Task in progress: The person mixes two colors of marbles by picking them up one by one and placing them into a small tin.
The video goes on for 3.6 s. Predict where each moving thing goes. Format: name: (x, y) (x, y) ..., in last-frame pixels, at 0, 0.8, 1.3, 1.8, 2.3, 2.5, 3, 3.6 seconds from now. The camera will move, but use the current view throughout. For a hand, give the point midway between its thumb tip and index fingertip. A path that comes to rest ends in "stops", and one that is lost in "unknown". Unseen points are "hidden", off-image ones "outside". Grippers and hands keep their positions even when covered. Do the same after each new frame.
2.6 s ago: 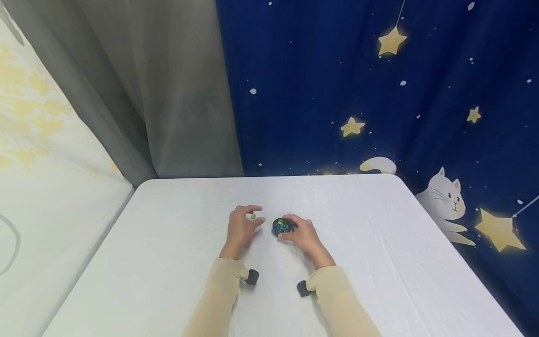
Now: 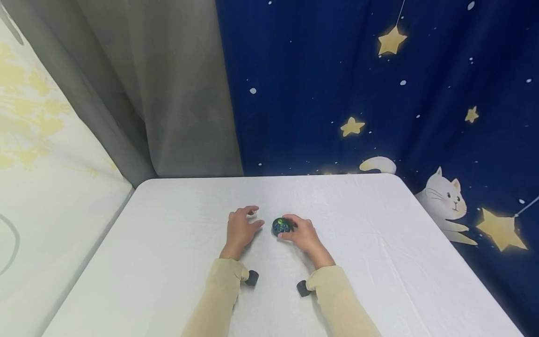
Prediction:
pale yellow-green marble: hidden (254, 211) (258, 210) (261, 211) (263, 210) (264, 209) (269, 209) (275, 211)
left hand: (255, 215) (252, 211) (254, 211) (257, 212) (258, 210) (260, 209) (266, 208) (271, 210)

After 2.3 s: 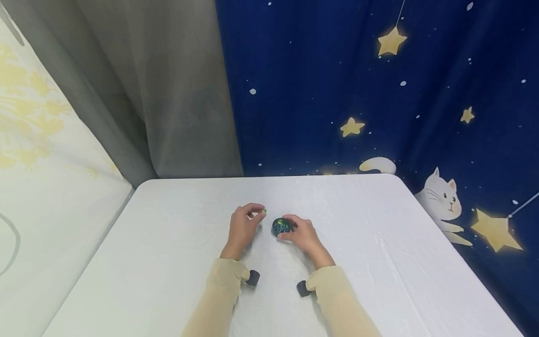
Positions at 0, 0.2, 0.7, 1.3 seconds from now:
pale yellow-green marble: (264, 212) (266, 211) (271, 210) (277, 212)
left hand: (259, 211) (261, 210) (267, 209) (273, 211)

